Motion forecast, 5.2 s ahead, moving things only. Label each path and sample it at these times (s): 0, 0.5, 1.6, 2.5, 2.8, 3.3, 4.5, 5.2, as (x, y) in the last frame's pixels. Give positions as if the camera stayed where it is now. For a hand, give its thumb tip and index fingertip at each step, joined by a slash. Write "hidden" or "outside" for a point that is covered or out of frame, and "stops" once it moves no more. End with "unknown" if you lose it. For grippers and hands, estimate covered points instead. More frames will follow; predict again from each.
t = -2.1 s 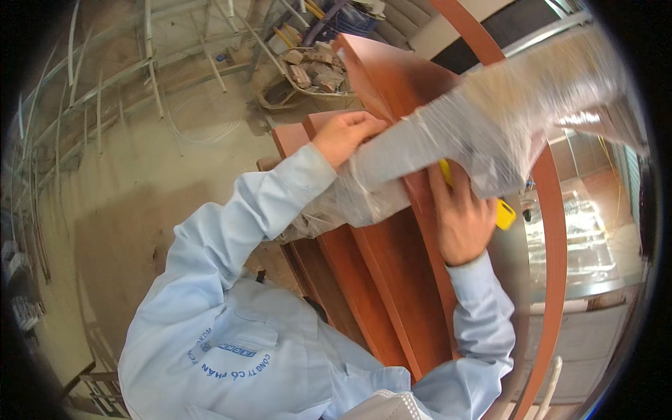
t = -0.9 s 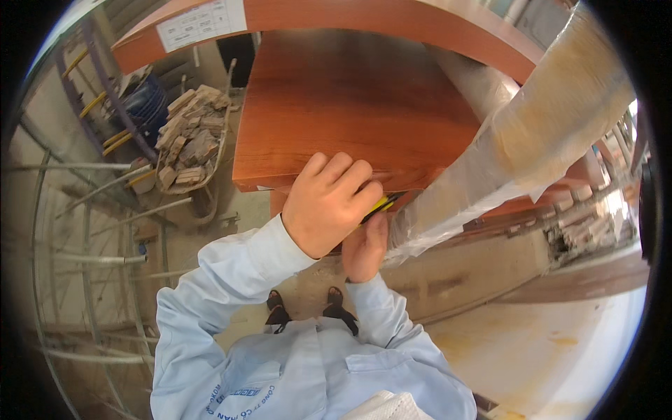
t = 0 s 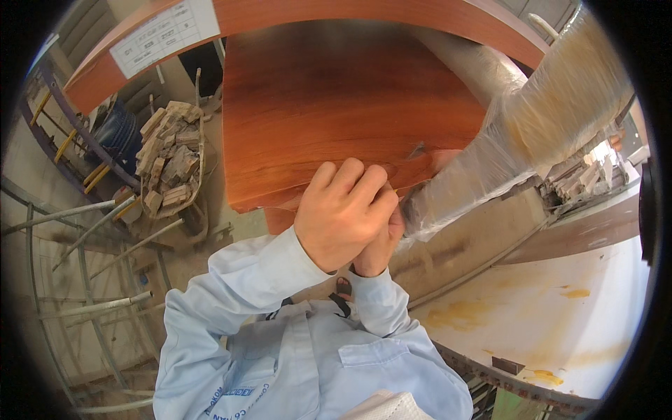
yellow utility knife: (414, 153) (395, 156) (282, 211) (291, 255) (328, 267) (346, 202) (326, 215) (260, 223)
short wood-grain edging strip: (299, 193) (305, 193) (331, 187) (388, 351) (196, 257) (254, 228) stops
left hand: (379, 209)/(383, 191) (381, 213)/(384, 195) (409, 221)/(401, 217) (327, 331)/(331, 318) (189, 235)/(178, 218) (269, 195)/(240, 163) (256, 185)/(248, 183) (264, 182)/(259, 177)
right hand: (384, 196)/(367, 188) (363, 204)/(355, 191) (278, 216)/(270, 216) (291, 266)/(289, 256) (327, 273)/(324, 262) (342, 202)/(333, 194) (347, 230)/(314, 195) (278, 250)/(243, 203)

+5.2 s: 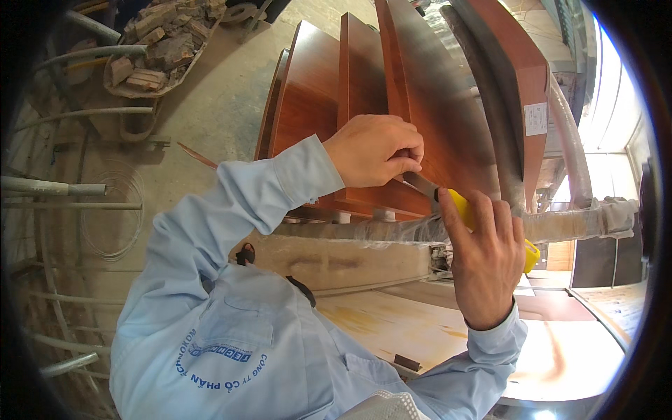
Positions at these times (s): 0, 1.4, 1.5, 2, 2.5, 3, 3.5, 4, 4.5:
yellow utility knife: (465, 212) (465, 199) (465, 199) (466, 189) (466, 166) (462, 133) (455, 100) (446, 76) (442, 52)
left hand: (413, 167)/(407, 160) (372, 140)/(375, 141) (373, 142)/(375, 143) (369, 144)/(372, 147) (367, 151)/(371, 152) (364, 150)/(366, 150) (409, 170)/(407, 138) (415, 172)/(419, 133) (417, 173)/(420, 136)
right hand: (459, 230)/(453, 192) (463, 223)/(454, 184) (463, 223)/(453, 184) (465, 213)/(453, 176) (462, 184)/(454, 156) (456, 154)/(446, 121) (446, 109)/(440, 97) (438, 80)/(435, 79) (433, 52)/(431, 52)

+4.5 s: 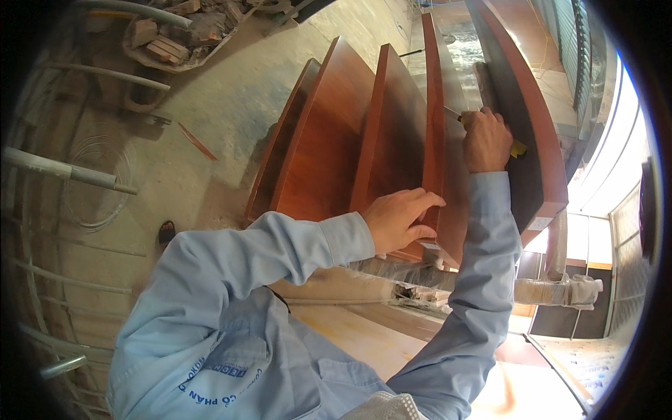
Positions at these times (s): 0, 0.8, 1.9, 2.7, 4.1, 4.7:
yellow utility knife: (478, 126) (471, 81) (458, 45) (459, 47) (431, 8) (461, 42)
long wood-grain edging strip: (437, 131) (437, 131) (437, 131) (437, 131) (428, 60) (432, 63)
left hand: (430, 234)/(441, 203) (432, 234)/(441, 205) (434, 240)/(442, 208) (420, 234)/(436, 218) (443, 144)/(433, 111) (441, 113)/(428, 88)
right hand: (470, 124)/(467, 122) (465, 73)/(461, 72) (455, 38)/(454, 40) (452, 38)/(453, 41) (433, 16)/(430, 1) (463, 52)/(463, 33)

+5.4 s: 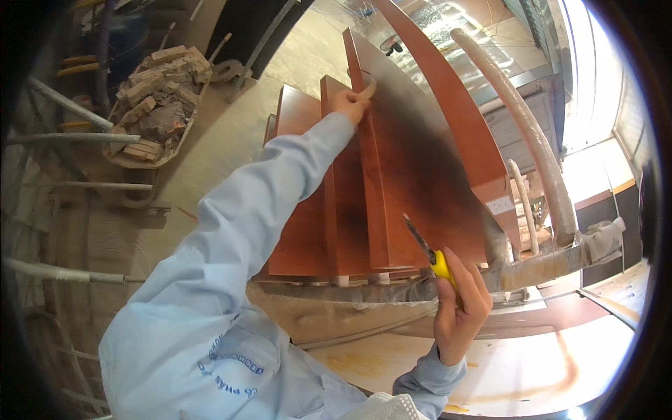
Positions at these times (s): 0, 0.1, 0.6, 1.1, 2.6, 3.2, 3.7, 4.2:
yellow utility knife: (439, 264) (452, 289) (429, 344) (436, 330) (447, 203) (456, 207) (460, 213) (479, 217)
long wood-grain edging strip: (366, 92) (335, 107) (176, 252) hidden (225, 227) stops
left hand: (365, 103)/(355, 103) (326, 114)/(319, 113) (175, 237)/(173, 236) (240, 196)/(237, 177) (457, 178)/(486, 142) (462, 175)/(485, 144) stops
right hand: (442, 279)/(449, 253) (450, 300)/(459, 277) (434, 347)/(435, 330) (425, 335)/(444, 318) (432, 214)/(470, 197) (441, 212)/(479, 201) (444, 218)/(481, 208) (470, 221)/(497, 215)

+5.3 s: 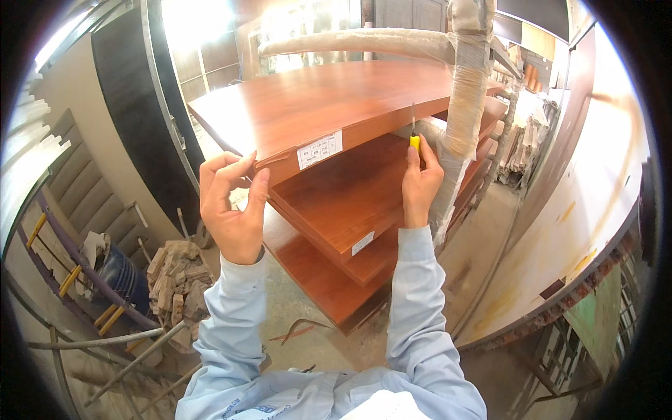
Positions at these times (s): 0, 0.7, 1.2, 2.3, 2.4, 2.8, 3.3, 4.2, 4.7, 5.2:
yellow utility knife: (415, 142) (388, 146) (399, 137) (417, 133) (412, 138) (356, 154) (569, 165) (485, 156) (458, 124) (428, 116)
left hand: (265, 174)/(254, 155) (358, 332)/(362, 303) (349, 330)/(349, 305) (249, 177)/(237, 151) (264, 175)/(244, 144) (284, 186)/(253, 144) (279, 181)/(251, 143) (375, 109)/(373, 107) (391, 105)/(389, 101) (387, 94)/(380, 83)
right hand: (409, 146)/(418, 133) (388, 155)/(394, 133) (397, 145)/(405, 127) (412, 137)/(421, 129) (409, 143)/(418, 131) (372, 166)/(350, 131) (552, 170)/(565, 153) (485, 162)/(487, 148) (443, 125)/(445, 106) (431, 127)/(434, 109)

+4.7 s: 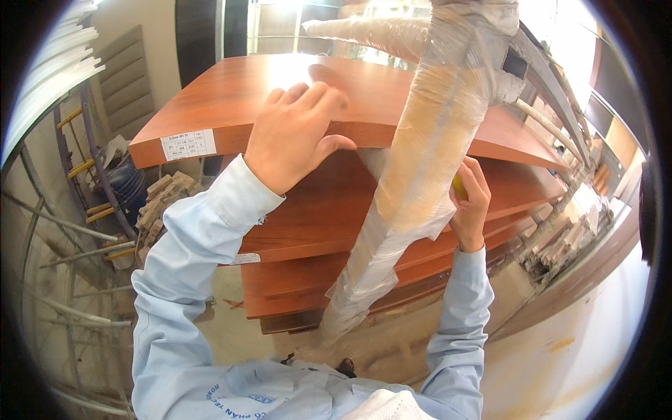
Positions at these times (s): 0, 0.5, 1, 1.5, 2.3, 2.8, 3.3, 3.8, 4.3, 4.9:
yellow utility knife: (458, 184) (414, 156) (409, 151) (407, 149) (419, 159) (482, 129) (467, 217) (430, 317) (342, 205) (369, 171)
left hand: (341, 122)/(333, 115) (335, 105)/(332, 89) (311, 100)/(304, 80) (294, 96)/(288, 81) (323, 113)/(320, 91) (370, 105)/(365, 96) (379, 161)/(372, 156) (357, 118)/(361, 109) (375, 92)/(381, 85) (396, 106)/(409, 99)
right hand: (437, 178)/(446, 152) (415, 173)/(424, 149) (414, 166)/(417, 143) (411, 163)/(414, 142) (429, 178)/(432, 154) (486, 137)/(481, 123) (477, 132)/(471, 115) (427, 318)/(452, 282) (326, 226)/(356, 197) (356, 186)/(382, 171)

